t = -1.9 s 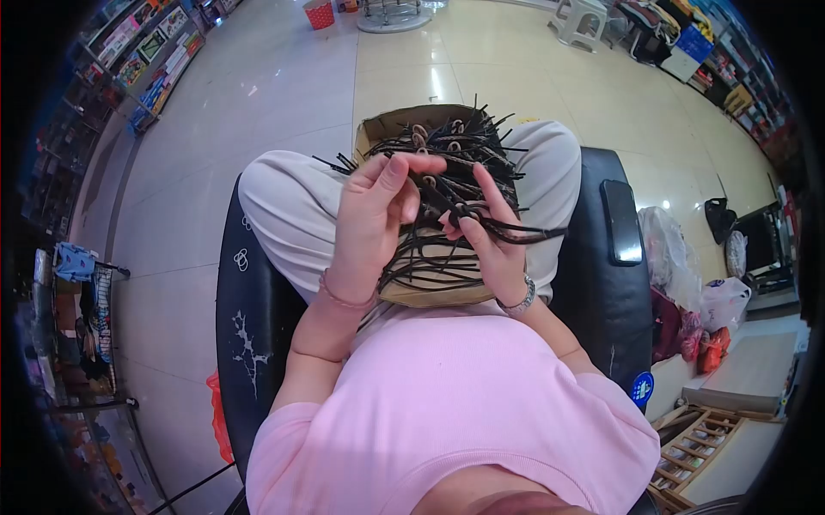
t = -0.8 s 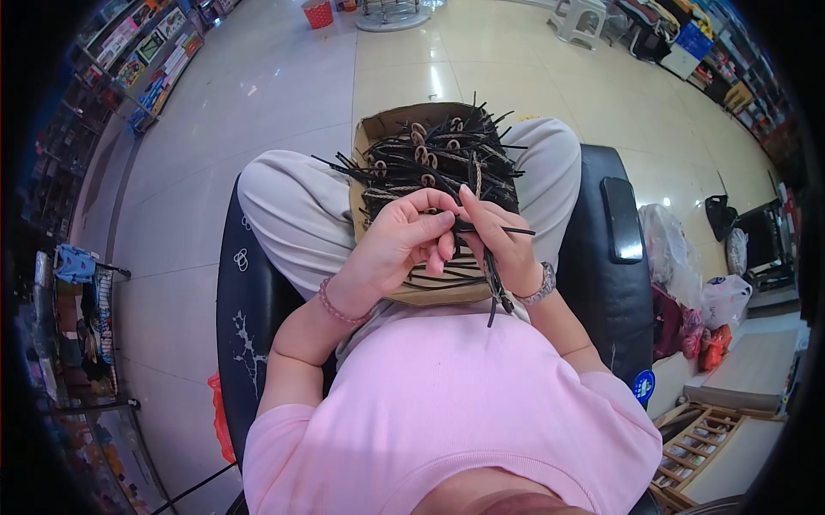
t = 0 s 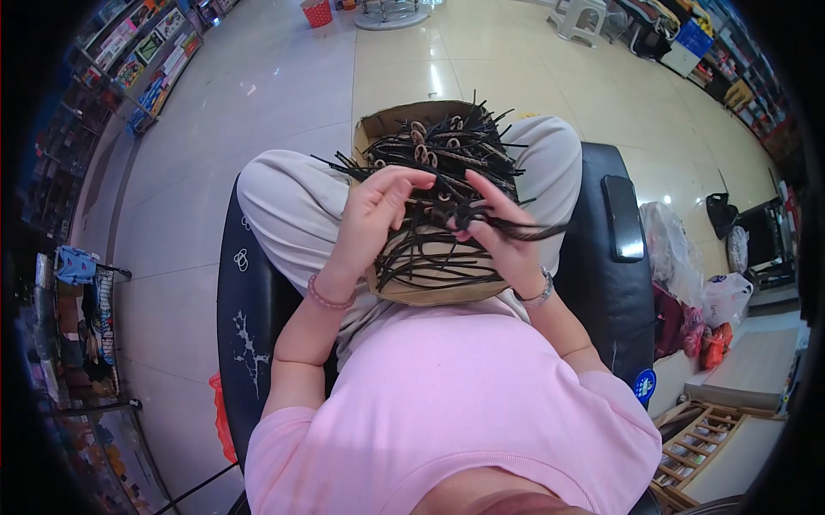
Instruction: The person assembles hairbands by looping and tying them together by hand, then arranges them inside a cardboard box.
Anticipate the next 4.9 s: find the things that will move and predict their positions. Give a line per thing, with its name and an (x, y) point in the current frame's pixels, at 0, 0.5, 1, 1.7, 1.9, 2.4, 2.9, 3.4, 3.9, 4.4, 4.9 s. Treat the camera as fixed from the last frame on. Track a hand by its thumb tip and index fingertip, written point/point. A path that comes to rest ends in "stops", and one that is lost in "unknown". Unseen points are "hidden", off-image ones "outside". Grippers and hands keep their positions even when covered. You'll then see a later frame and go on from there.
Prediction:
black and tan cord hairband with oval charm: (477, 219) (474, 224) (475, 229) (459, 247) (460, 255) (463, 217) (471, 201) (464, 189) (454, 203) (444, 216) (445, 260)
left hand: (428, 205)/(441, 198) (446, 219)/(455, 209) (414, 192)/(427, 179) (433, 254)/(437, 254) (439, 259)/(441, 258) (438, 224)/(433, 222) (447, 194)/(442, 196) (391, 194)/(393, 198) (437, 193)/(456, 182) (426, 217)/(430, 216) (433, 266)/(432, 261)
right hand: (465, 234)/(461, 182) (471, 226)/(458, 184) (474, 231)/(458, 187) (461, 254)/(431, 203) (462, 259)/(426, 213) (463, 225)/(454, 170) (477, 201)/(471, 160) (482, 201)/(479, 146) (469, 217)/(455, 159) (472, 218)/(467, 210) (460, 261)/(456, 257)

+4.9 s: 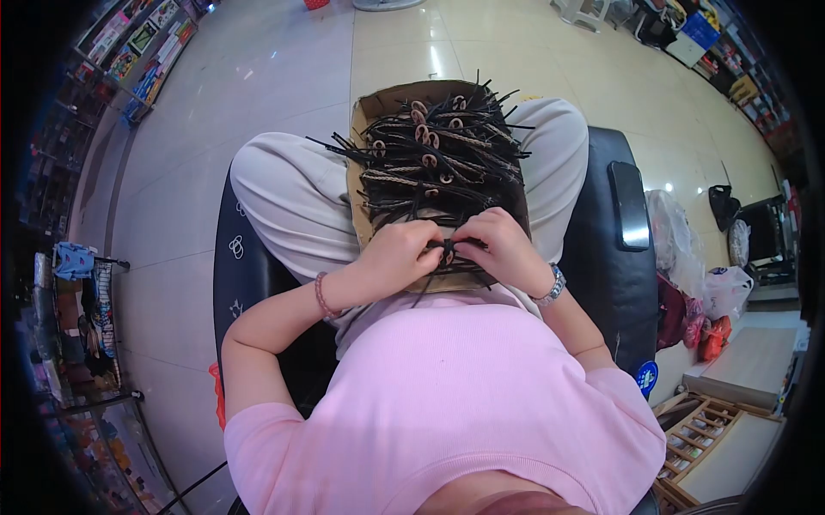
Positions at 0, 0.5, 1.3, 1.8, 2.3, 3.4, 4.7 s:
black and tan cord hairband with oval charm: (447, 246) (445, 264) (450, 250) (485, 169) (469, 168) (466, 175) (465, 178)
left hand: (435, 253)/(434, 247) (434, 271)/(433, 263) (438, 249)/(440, 256) (361, 100)/(368, 83) (461, 189)/(461, 180) (458, 191)/(453, 178) (448, 188)/(445, 175)
right hand: (463, 248)/(459, 243) (460, 272)/(455, 266) (463, 249)/(456, 251) (495, 189)/(483, 170) (466, 195)/(469, 168) (471, 186)/(471, 173) (470, 193)/(470, 179)

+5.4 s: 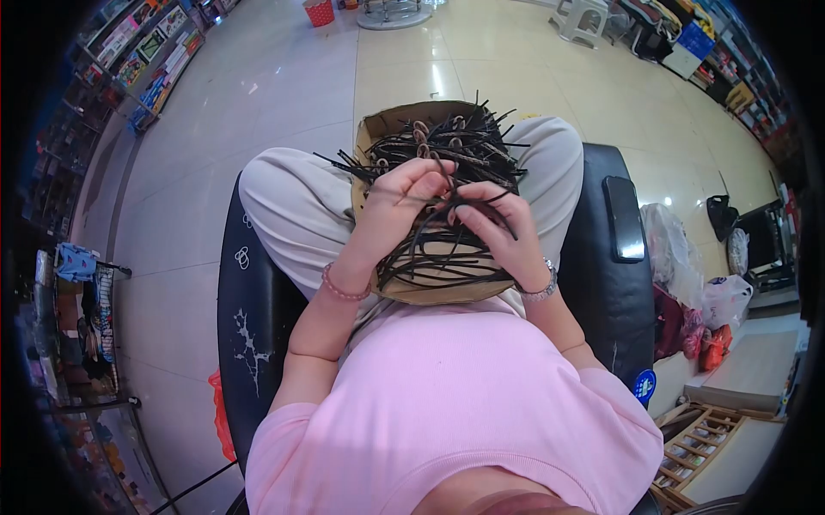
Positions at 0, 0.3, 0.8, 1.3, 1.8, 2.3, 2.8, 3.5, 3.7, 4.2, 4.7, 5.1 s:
black and tan cord hairband with oval charm: (452, 201) (443, 212) (427, 232) (428, 230) (422, 237) (458, 211) (458, 197) (440, 177) (447, 177) (455, 185) (450, 189) (127, 232)
left hand: (446, 191)/(450, 188) (445, 169)/(456, 172) (440, 165)/(446, 177) (448, 161)/(461, 166) (425, 165)/(454, 173) (436, 135)/(455, 143) (449, 199)/(445, 191) (428, 169)/(423, 169) (431, 174)/(426, 169) (449, 200)/(440, 186) (442, 197)/(439, 188) (120, 226)/(129, 224)
right hand: (462, 212)/(462, 196) (449, 224)/(446, 198) (434, 245)/(434, 236) (433, 244)/(434, 231) (434, 250)/(434, 236) (465, 199)/(457, 201) (468, 188)/(463, 188) (458, 190)/(457, 176) (462, 191)/(463, 178) (467, 190)/(463, 183) (466, 196)/(467, 175) (560, 185)/(553, 167)

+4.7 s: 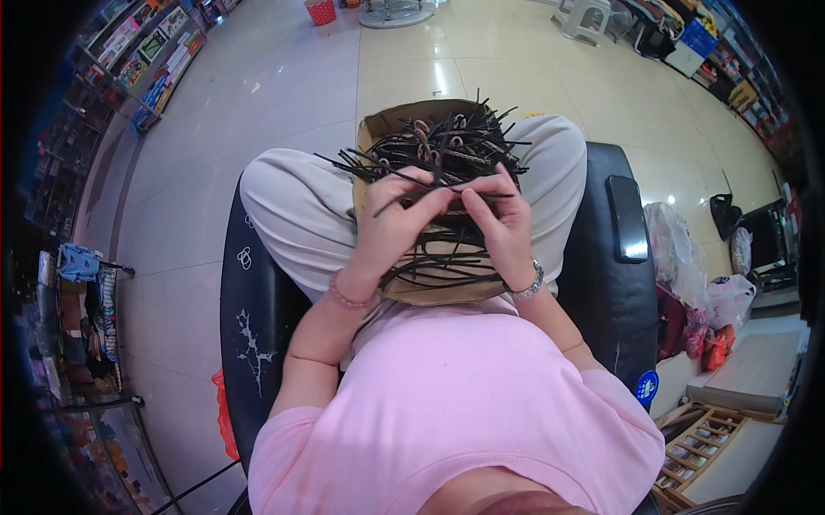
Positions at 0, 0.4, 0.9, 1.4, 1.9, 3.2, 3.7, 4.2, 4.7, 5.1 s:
black and tan cord hairband with oval charm: (451, 189) (129, 234) hidden hidden hidden hidden hidden hidden hidden hidden
single black elastic cord: hidden hidden hidden hidden (456, 201) (457, 187) (460, 193) (448, 182) (464, 178) (464, 167)
left hand: (443, 197)/(441, 188) (121, 228)/(130, 226) (187, 229)/(185, 228) (436, 231)/(430, 227) (442, 202)/(434, 206) (453, 195)/(455, 179) (453, 199)/(456, 186) (438, 191)/(442, 189) (455, 186)/(456, 179) (456, 180)/(455, 173)
right hand: (468, 197)/(469, 176) (563, 185)/(556, 167) (562, 192)/(551, 179) (552, 199)/(547, 188) (500, 199)/(497, 185) (471, 206)/(472, 200) (470, 208)/(473, 201) (469, 186)/(467, 177) (469, 187)/(471, 182) (475, 178)/(479, 175)

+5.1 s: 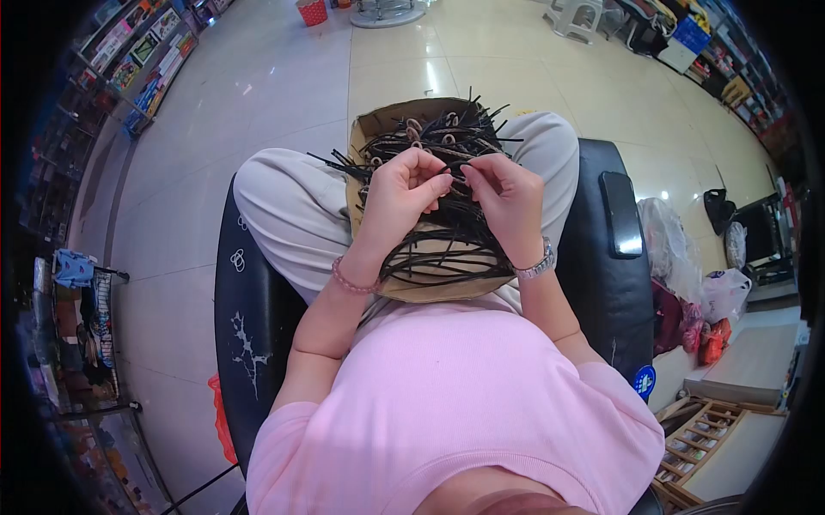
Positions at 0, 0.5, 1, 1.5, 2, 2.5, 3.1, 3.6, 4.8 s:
single black elastic cord: (456, 165) (456, 171) (462, 174) (456, 166) (432, 180) (441, 188) (460, 195) (461, 192) (478, 200)
left hand: (448, 178)/(447, 172) (445, 176)/(440, 172) (458, 177)/(456, 180) (454, 176)/(456, 178) (426, 148)/(427, 152) (438, 161)/(440, 162) (453, 196)/(455, 201) (453, 200)/(456, 203) (408, 127)/(408, 125)
right hand: (468, 176)/(471, 173) (466, 171)/(466, 175) (470, 166)/(469, 170) (466, 166)/(456, 166) (436, 207)/(418, 226) (432, 230)/(423, 230) (468, 193)/(448, 176) (473, 199)/(465, 181) (480, 199)/(478, 180)

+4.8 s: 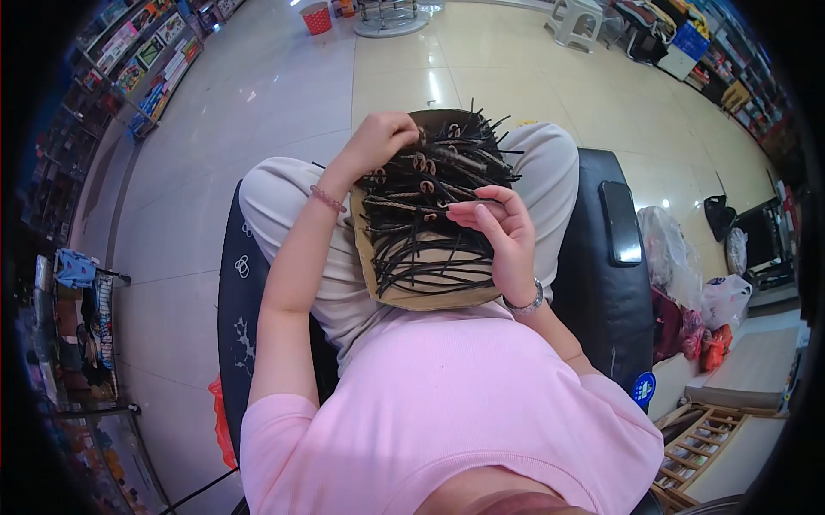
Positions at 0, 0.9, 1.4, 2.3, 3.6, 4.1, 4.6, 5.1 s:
single black elastic cord: (480, 210) (462, 195) (461, 214) (444, 238) (456, 220) (424, 245) (429, 247) (425, 239)
black and tan cord hairband with oval charm: (423, 138) (474, 192) (477, 199) (477, 206) (479, 218) (478, 227) stops
left hand: (411, 138)/(412, 137) (456, 178)/(457, 182) (451, 203)/(449, 209) (459, 206)/(468, 210) (467, 220)/(460, 204) (466, 227)/(463, 211) (459, 228)/(454, 219) (469, 229)/(466, 211)
right hand: (481, 210)/(479, 191) (469, 203)/(470, 180) (471, 213)/(477, 194) (470, 214)/(466, 195) (464, 222)/(459, 212) (462, 228)/(459, 213) (458, 231)/(454, 218) (465, 225)/(461, 216)

